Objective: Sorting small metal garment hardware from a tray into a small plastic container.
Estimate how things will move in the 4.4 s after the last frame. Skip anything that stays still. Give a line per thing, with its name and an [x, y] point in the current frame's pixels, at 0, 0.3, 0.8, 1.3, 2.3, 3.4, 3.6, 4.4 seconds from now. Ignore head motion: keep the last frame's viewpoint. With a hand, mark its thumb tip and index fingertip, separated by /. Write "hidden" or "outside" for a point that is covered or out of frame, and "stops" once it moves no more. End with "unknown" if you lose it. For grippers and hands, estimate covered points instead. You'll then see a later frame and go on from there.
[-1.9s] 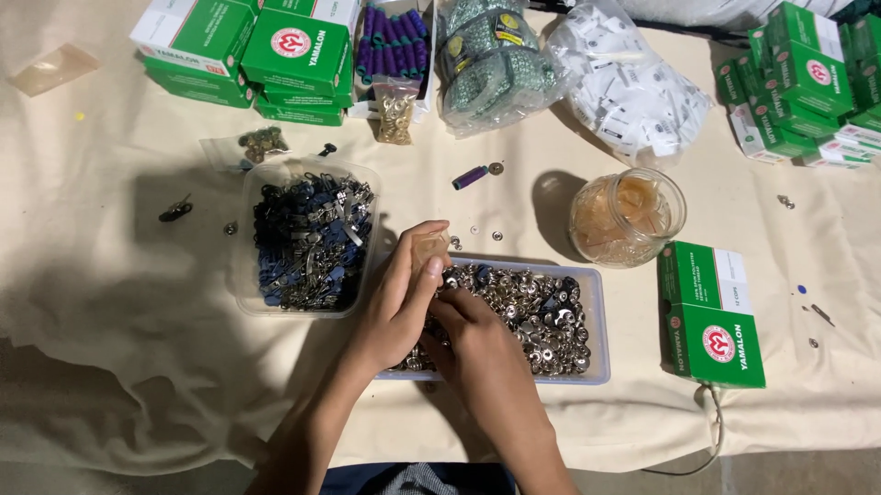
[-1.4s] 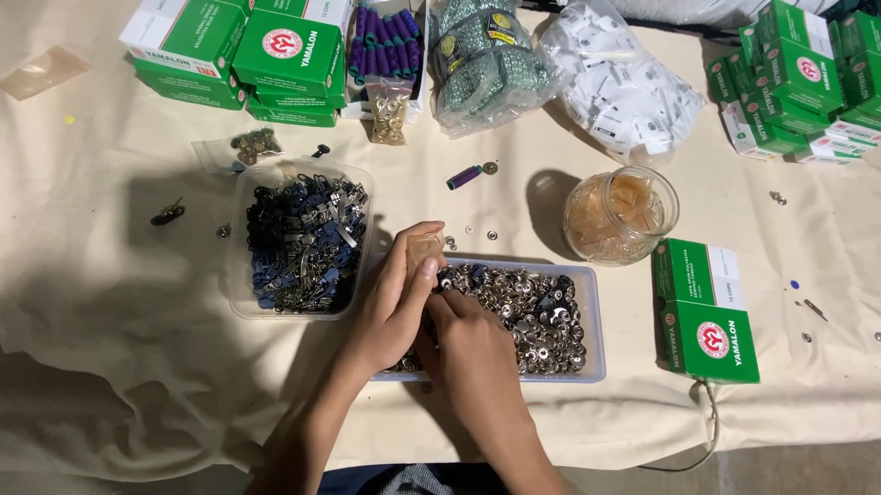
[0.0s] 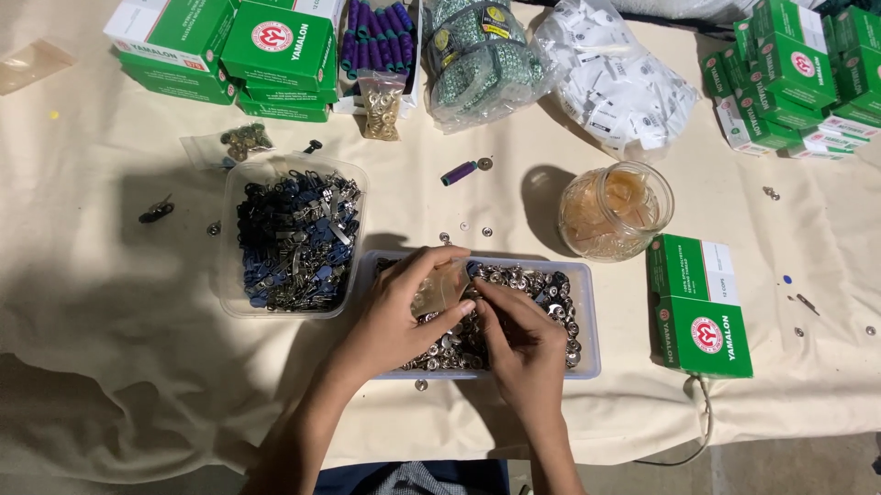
small clear plastic bag: [438, 289] [439, 291] [439, 293] [437, 294] [444, 305] [407, 253] [409, 253] [422, 266]
left hand: [470, 303]/[468, 259] [459, 301]/[467, 266] [447, 305]/[467, 268] [450, 302]/[468, 273] [469, 322]/[475, 283] [421, 253]/[425, 237] [427, 255]/[431, 242] [432, 274]/[437, 251]
right hand: [479, 306]/[474, 283] [476, 306]/[470, 288] [480, 303]/[472, 288] [480, 305]/[476, 296] [490, 321]/[478, 294] [425, 323]/[425, 304] [431, 322]/[425, 309] [458, 324]/[445, 303]

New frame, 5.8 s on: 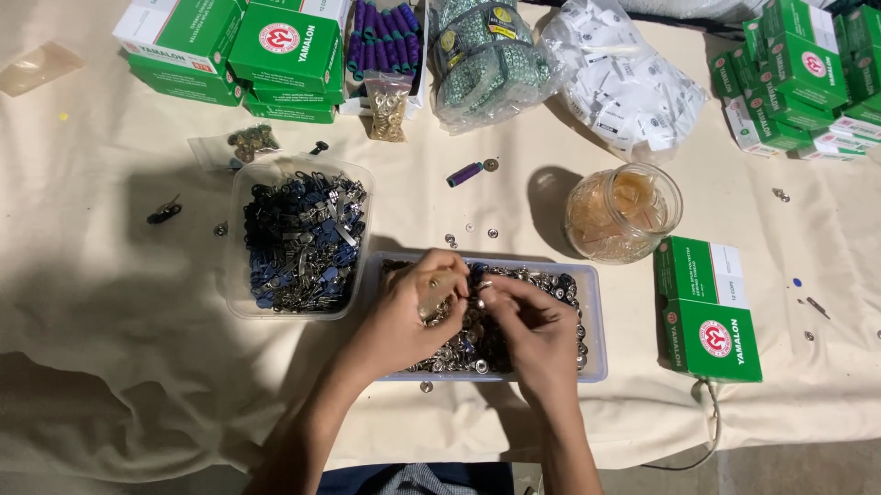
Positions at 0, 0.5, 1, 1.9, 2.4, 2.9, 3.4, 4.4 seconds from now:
small clear plastic bag: [439, 297] [455, 310] [446, 298] [448, 288] [451, 292] [454, 306] [445, 299] [446, 294]
left hand: [461, 300]/[471, 280] [476, 319]/[471, 301] [468, 313]/[470, 284] [458, 307]/[465, 278] [465, 312]/[475, 271] [469, 329]/[482, 290] [472, 319]/[481, 285] [474, 310]/[475, 267]
right hand: [484, 297]/[488, 282] [494, 305]/[494, 292] [484, 309]/[472, 293] [489, 307]/[486, 304] [498, 303]/[488, 291] [507, 299]/[508, 292] [490, 305]/[483, 292] [484, 315]/[484, 297]

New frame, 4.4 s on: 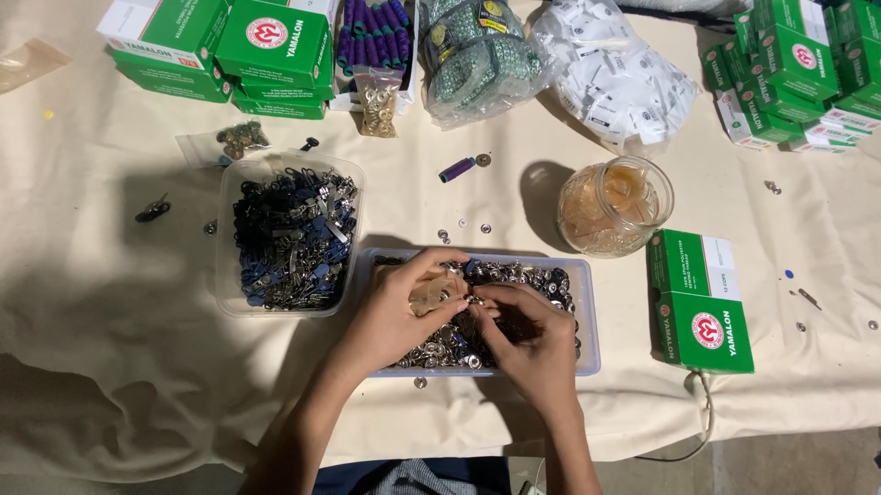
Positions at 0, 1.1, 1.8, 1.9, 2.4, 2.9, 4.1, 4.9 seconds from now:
small clear plastic bag: [436, 290] [446, 308] [442, 294] [431, 278] [420, 255] [425, 257] [434, 298] [429, 285]
left hand: [466, 306]/[465, 263] [472, 323]/[471, 296] [471, 306]/[471, 278] [454, 275]/[451, 274] [428, 260]/[441, 233] [439, 268]/[440, 246] [466, 308]/[465, 295] [460, 284]/[449, 275]
right hand: [476, 311]/[475, 293] [496, 318]/[498, 308] [511, 310]/[501, 298] [506, 305]/[496, 294] [489, 323]/[476, 302] [427, 343]/[420, 331] [460, 323]/[473, 309] [446, 342]/[438, 330]

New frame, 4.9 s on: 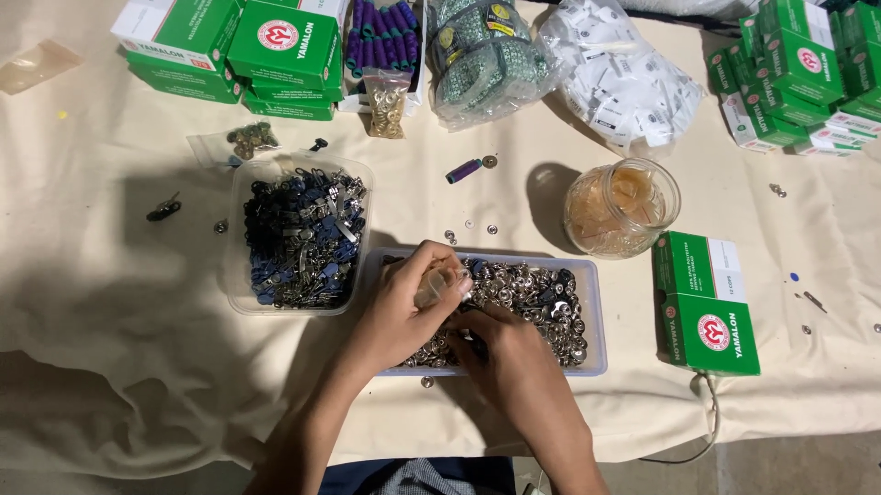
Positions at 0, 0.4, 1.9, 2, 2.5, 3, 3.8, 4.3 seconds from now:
small clear plastic bag: [436, 285] [435, 285] [423, 278] [425, 278] [425, 278] [429, 279] [426, 281] [438, 307]
left hand: [468, 284]/[456, 275] [469, 285]/[457, 278] [454, 273]/[445, 267] [454, 274]/[447, 268] [455, 274]/[447, 267] [460, 275]/[452, 270] [456, 278]/[447, 274] [474, 308]/[450, 306]
right hand: [452, 342]/[445, 329] [480, 331]/[471, 323] [484, 312]/[455, 308] [444, 330]/[435, 312] [508, 302]/[505, 301] [445, 341]/[431, 324] [497, 324]/[458, 311] [457, 343]/[458, 347]

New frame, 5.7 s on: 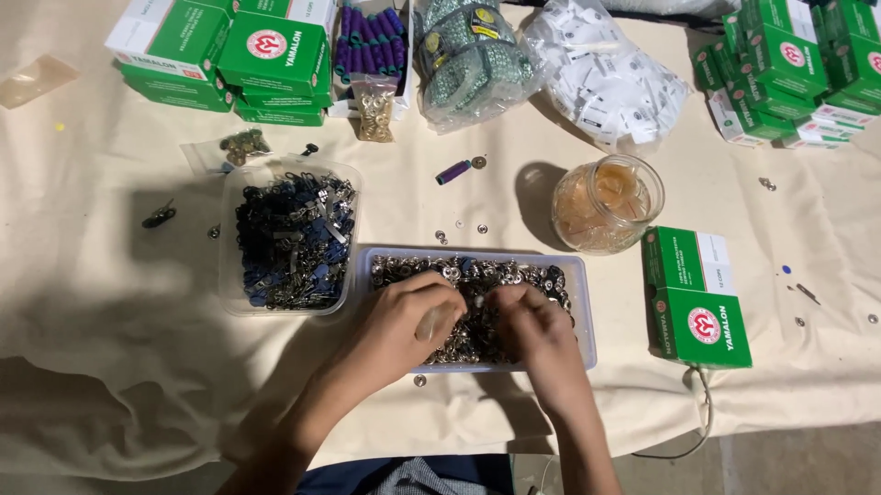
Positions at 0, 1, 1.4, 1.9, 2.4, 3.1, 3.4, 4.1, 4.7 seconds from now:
small clear plastic bag: [432, 320] [424, 293] [446, 298] [461, 304] [459, 308] [460, 307] [460, 308] [457, 298] [441, 273]
handful of silver snap buttons: hidden [499, 292] [494, 305] [527, 288] [492, 289] [492, 293] hidden hidden hidden
left hand: [461, 315]/[463, 313] [469, 294]/[471, 274] [485, 321]/[483, 272] [499, 342]/[490, 266] [489, 336]/[470, 243] [468, 329]/[461, 245] [439, 311]/[464, 254] [491, 327]/[477, 265] [462, 281]/[459, 263]
right hand: [503, 301]/[488, 305] [510, 292]/[502, 296] [505, 280]/[484, 277] [550, 262]/[527, 245] [511, 262]/[483, 233] [531, 277]/[489, 231] [525, 313]/[494, 224] [567, 290]/[555, 295] [489, 307]/[490, 288]

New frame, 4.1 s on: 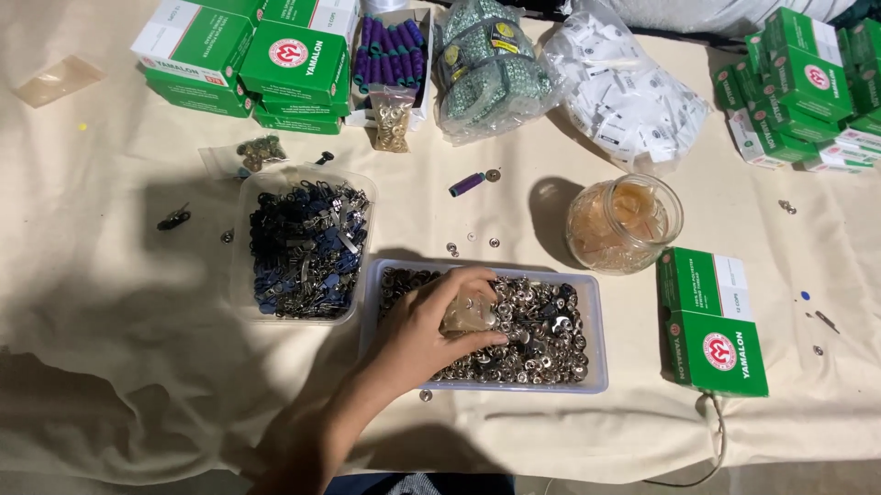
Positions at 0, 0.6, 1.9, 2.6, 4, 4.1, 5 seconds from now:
small clear plastic bag: [468, 312] [452, 287] [450, 256] [450, 303] [456, 299] [449, 289] [444, 273]
left hand: [502, 343]/[490, 279] [474, 296]/[471, 277] [453, 256]/[467, 248] [469, 317]/[477, 293] [478, 315]/[485, 289] [465, 295]/[481, 274] [455, 276]/[464, 262]
right hand: [583, 311]/[570, 315] [500, 322]/[501, 303] [438, 356]/[432, 336] [475, 323]/[483, 312] [501, 311]/[496, 283] [507, 307]/[500, 289] [434, 346]/[438, 330]

